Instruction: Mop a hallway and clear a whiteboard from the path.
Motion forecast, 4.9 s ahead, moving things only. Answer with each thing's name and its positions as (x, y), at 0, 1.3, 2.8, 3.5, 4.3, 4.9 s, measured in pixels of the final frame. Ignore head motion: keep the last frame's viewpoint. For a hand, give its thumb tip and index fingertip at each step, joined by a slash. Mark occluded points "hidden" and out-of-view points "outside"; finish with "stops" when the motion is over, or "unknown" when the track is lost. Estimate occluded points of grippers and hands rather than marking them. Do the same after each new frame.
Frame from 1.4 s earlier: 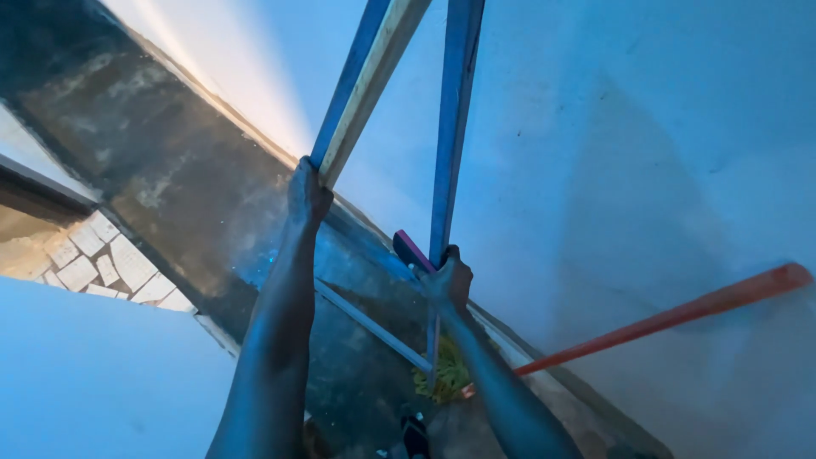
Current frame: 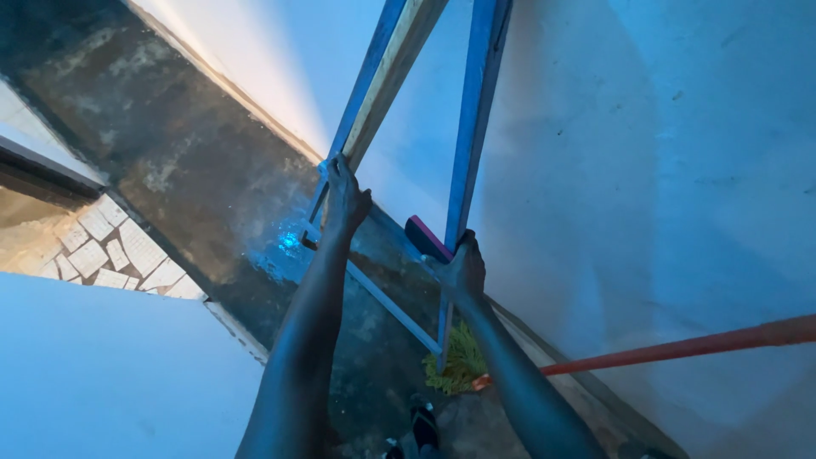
blue wooden easel: (393, 210) (343, 199) stops
left hand: (370, 190)/(337, 153) (391, 251)/(373, 213) outside outside outside outside
right hand: (425, 259)/(455, 241) (429, 263)/(469, 238) outside outside outside outside

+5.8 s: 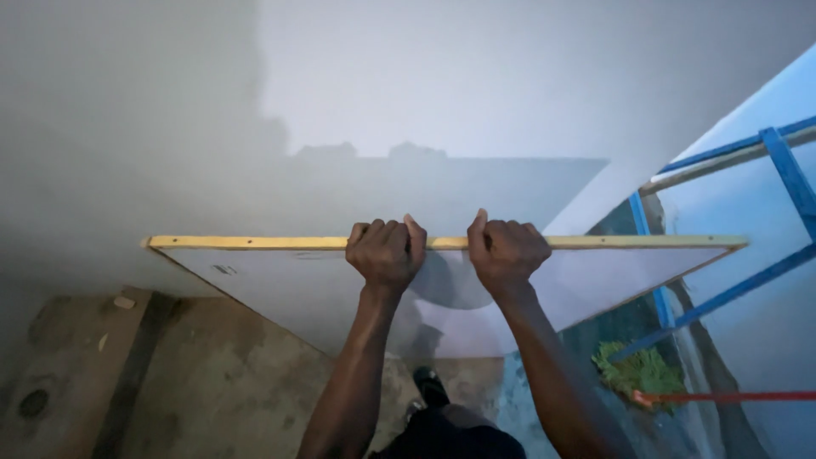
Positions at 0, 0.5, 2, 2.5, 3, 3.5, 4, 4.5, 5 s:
wood-framed whiteboard: (446, 291) (479, 283) (573, 302) (607, 294) (630, 275) (630, 228) (618, 219) (605, 209) (602, 205)
left hand: (405, 214)/(405, 244) (472, 199)/(469, 237) (664, 275)/(650, 300) (743, 258)/(704, 266) (785, 249)/(750, 264) (780, 199)/(754, 202) (744, 172)/(725, 186) (714, 162)/(698, 178) (720, 150)/(691, 143)
right hand: (481, 212)/(486, 245) (565, 195)/(567, 236) (691, 214)/(719, 242) (740, 196)/(769, 214) (777, 171)/(794, 188) (771, 109)/(791, 128) (723, 100)/(739, 113) (694, 100)/(713, 110) (686, 110)/(703, 114)

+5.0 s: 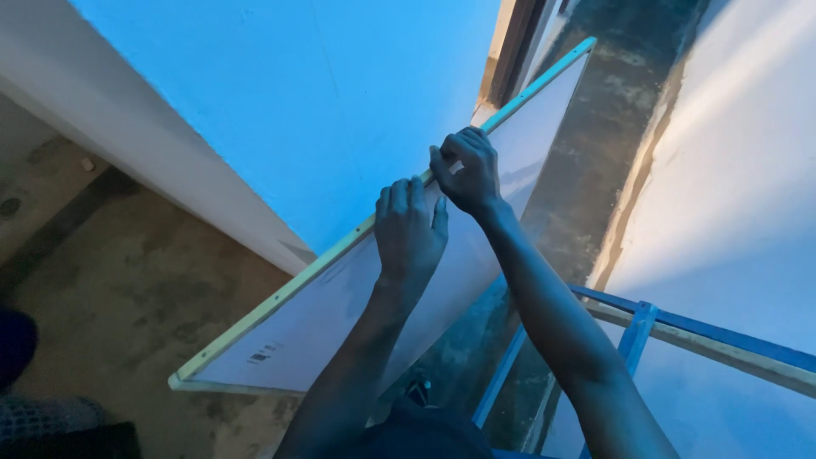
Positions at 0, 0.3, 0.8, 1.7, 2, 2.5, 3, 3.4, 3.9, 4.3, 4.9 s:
wood-framed whiteboard: (449, 255) (448, 250) (441, 254) (445, 220) stops
left hand: (444, 203)/(419, 181) (442, 203)/(421, 178) (448, 214)/(427, 182) (418, 276)/(408, 244) (421, 301)/(414, 270) (483, 373)/(482, 332) outside outside outside outside outside
right hand: (433, 149)/(449, 162) (435, 156)/(441, 157) (437, 178)/(436, 162) (423, 255)/(423, 239) (429, 294)/(429, 272) (497, 387)/(504, 370) outside outside outside outside outside

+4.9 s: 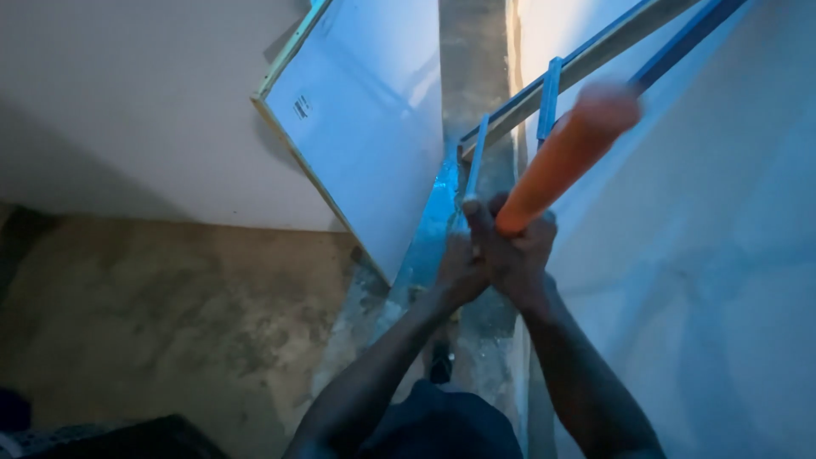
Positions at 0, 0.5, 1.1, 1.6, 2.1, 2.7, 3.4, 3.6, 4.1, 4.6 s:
orange-handled mop: (504, 229) (461, 220) (331, 183) (276, 163) (210, 153) (92, 197) (116, 180) (154, 179) (248, 213) (274, 256)
left hand: (508, 248)/(502, 239) (437, 237)/(431, 239) (249, 207)/(246, 225) (165, 171)/(169, 193) (108, 160)/(127, 173) outside outside outside (142, 205)/(147, 204) (161, 234)/(169, 224)
right hand: (471, 209)/(481, 230) (378, 176)/(390, 201) (46, 163)/(88, 191) outside/(3, 159) outside outside outside outside outside outside

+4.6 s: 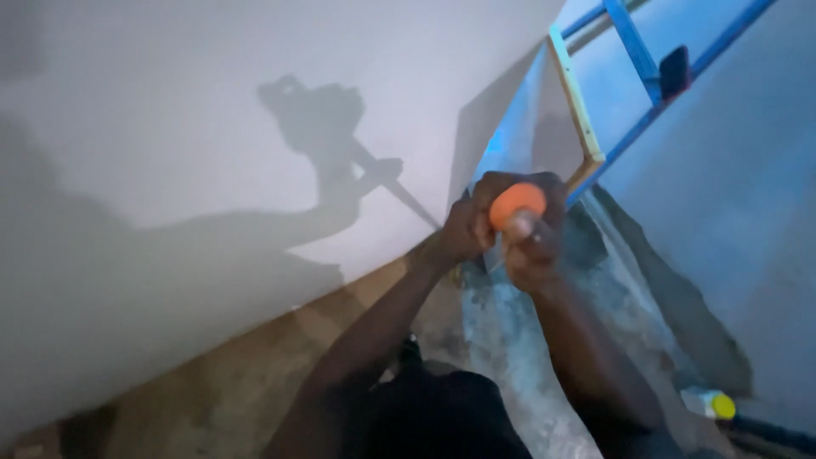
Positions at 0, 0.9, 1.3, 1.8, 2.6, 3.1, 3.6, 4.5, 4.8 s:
orange-handled mop: (491, 227) (508, 269) (476, 296) (445, 300) (462, 287) (379, 293) (321, 308) (374, 299) (343, 287)
left hand: (505, 219)/(500, 208) (521, 270)/(529, 269) (482, 300)/(482, 294) (465, 303)/(469, 291) (487, 303)/(481, 293) (417, 304)/(425, 291) (362, 312)/(363, 296) (411, 310)/(410, 297) (385, 295)/(386, 285)
right hand: (501, 186)/(481, 198) (542, 270)/(529, 287) (532, 280)/(530, 304) (469, 307)/(485, 323) (459, 297)/(467, 316) (382, 302)/(387, 310) (288, 319)/(309, 322) (336, 321)/(362, 330) (308, 306)/(337, 311)

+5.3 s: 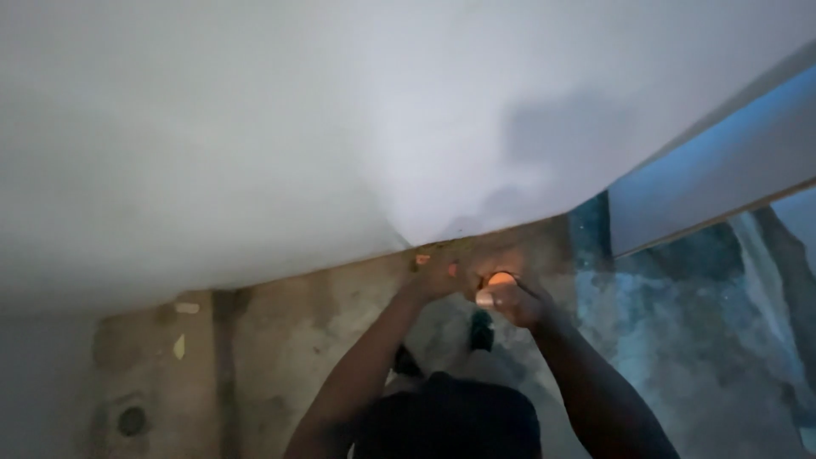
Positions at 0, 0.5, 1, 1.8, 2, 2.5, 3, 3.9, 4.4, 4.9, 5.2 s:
orange-handled mop: (453, 270) (385, 279) (432, 272) (522, 292) (495, 287) (392, 274) (366, 282) (475, 259) (418, 274) (309, 318) (318, 313)
left hand: (471, 288)/(472, 271) (396, 278)/(396, 267) (440, 278)/(437, 269) (538, 304)/(527, 299) (508, 295)/(499, 293) (399, 282)/(394, 276) (371, 291)/(370, 279) (494, 271)/(487, 266) (429, 282)/(420, 282) (330, 318)/(324, 307) (341, 309)/(334, 307)
right hand: (479, 293)/(480, 294) (439, 274)/(439, 289) (500, 268)/(507, 292) (565, 312)/(561, 337) (538, 293)/(534, 317) (458, 257)/(449, 278) (419, 270)/(431, 286) (486, 279)/(487, 282) (430, 277)/(435, 289) (337, 320)/(350, 330) (354, 315)/(372, 322)

